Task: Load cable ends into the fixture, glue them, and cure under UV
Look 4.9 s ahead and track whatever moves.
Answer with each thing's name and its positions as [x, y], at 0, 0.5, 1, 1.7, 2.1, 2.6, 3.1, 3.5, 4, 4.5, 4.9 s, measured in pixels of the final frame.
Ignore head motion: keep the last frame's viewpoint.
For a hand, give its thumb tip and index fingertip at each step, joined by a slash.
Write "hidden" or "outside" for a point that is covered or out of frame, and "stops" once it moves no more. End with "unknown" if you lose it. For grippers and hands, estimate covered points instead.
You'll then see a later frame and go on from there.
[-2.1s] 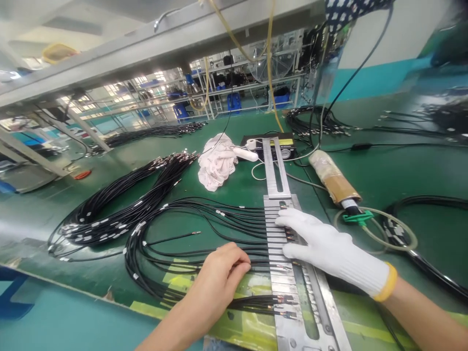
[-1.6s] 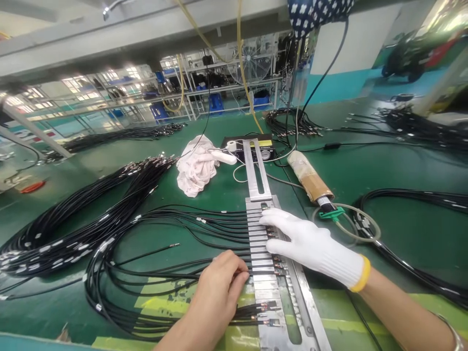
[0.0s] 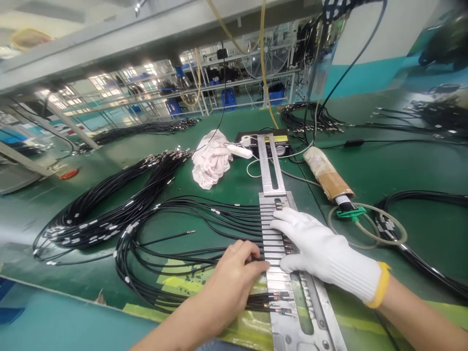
black cable with metal ends: hidden [178, 299] [208, 268] [212, 265] [215, 266] [209, 297] [213, 284] hidden hidden hidden hidden
black cable with metal ends: hidden hidden hidden hidden hidden hidden [209, 305] [210, 284] [214, 274] stops
left hand: [252, 267]/[269, 266] [245, 284]/[249, 294] [259, 268]/[263, 278] [265, 270]/[271, 281] [265, 273]/[272, 281] [251, 293]/[265, 287] [202, 293]/[203, 310] [222, 278]/[228, 291] [248, 274]/[253, 285] [242, 277]/[253, 281] [241, 277]/[253, 285]
right hand: [288, 259]/[273, 223] [289, 256]/[272, 225] [286, 237]/[275, 219] [294, 258]/[274, 228] [295, 261]/[273, 228] [291, 260]/[278, 229] [294, 265]/[275, 230] [287, 244]/[274, 224] stops

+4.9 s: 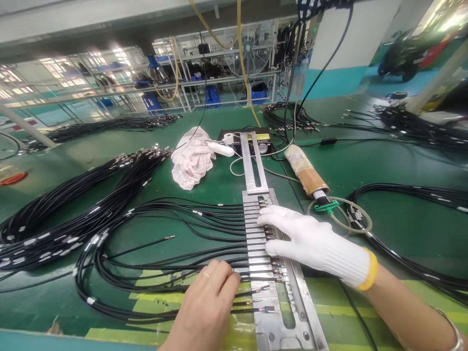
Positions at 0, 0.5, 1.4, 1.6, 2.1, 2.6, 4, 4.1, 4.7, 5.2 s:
black cable with metal ends: [174, 309] [174, 309] hidden hidden [161, 349] [164, 316] [201, 287] [201, 288] [199, 283] [181, 305]
left hand: [224, 282]/[236, 289] [227, 282]/[238, 289] [230, 284]/[252, 282] [242, 290]/[254, 282] [238, 324]/[242, 330] [237, 287]/[243, 295] [259, 281]/[263, 294] [260, 281]/[263, 293] [258, 305]/[267, 297] [225, 303]/[245, 295]
right hand: [272, 243]/[260, 224] [276, 249]/[260, 225] [269, 267]/[252, 234] [269, 265]/[251, 233] [275, 263]/[260, 234] [271, 248]/[258, 226] [281, 256]/[262, 234] [281, 264]/[261, 238] [278, 269]/[259, 238] [275, 279]/[255, 238]

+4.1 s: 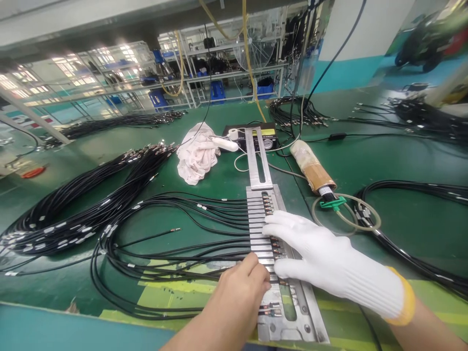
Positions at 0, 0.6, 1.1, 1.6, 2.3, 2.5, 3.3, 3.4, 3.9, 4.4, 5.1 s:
black cable with metal ends: [203, 278] [204, 278] [192, 285] [195, 279] hidden hidden hidden hidden hidden hidden hidden
black cable with metal ends: [192, 310] [192, 310] [192, 310] [192, 310] [188, 305] [195, 298] [203, 289] [203, 289] [201, 287] [202, 283] hidden
left hand: [262, 275]/[265, 286] [260, 298]/[269, 290] [227, 294]/[247, 288] [243, 301]/[258, 287] [241, 293]/[249, 300] [247, 288]/[256, 300] [254, 292]/[261, 304] [255, 290]/[261, 302] [241, 299]/[261, 303] [256, 317]/[264, 291] [241, 303]/[251, 312]
right hand: [284, 259]/[264, 233] [281, 264]/[262, 233] [277, 274]/[258, 233] [274, 266]/[255, 232] [274, 239]/[264, 219] [275, 238]/[265, 218] [277, 241]/[266, 222] [278, 242]/[266, 225] [281, 274]/[260, 240] [273, 273]/[258, 236] [278, 247]/[267, 224]

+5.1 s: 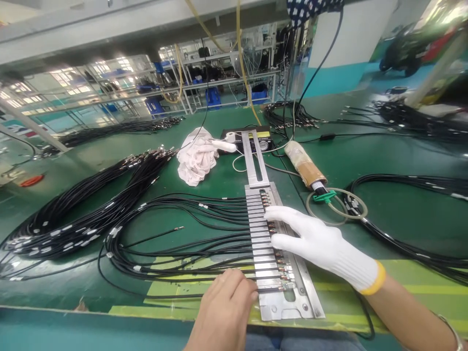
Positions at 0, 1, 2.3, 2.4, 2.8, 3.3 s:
black cable with metal ends: [196, 296] [207, 283] [199, 293] [198, 294] hidden hidden
left hand: [245, 290]/[254, 298] [255, 283]/[263, 294] unknown
right hand: [276, 236]/[266, 219] [277, 239]/[266, 222] [285, 274]/[263, 237] [284, 265]/[268, 231] [310, 196]/[307, 182] [311, 189]/[313, 171]

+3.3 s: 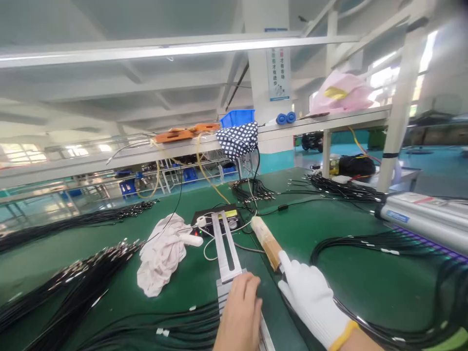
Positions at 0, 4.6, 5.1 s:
glue dispenser pen: [284, 270] hidden [291, 242]

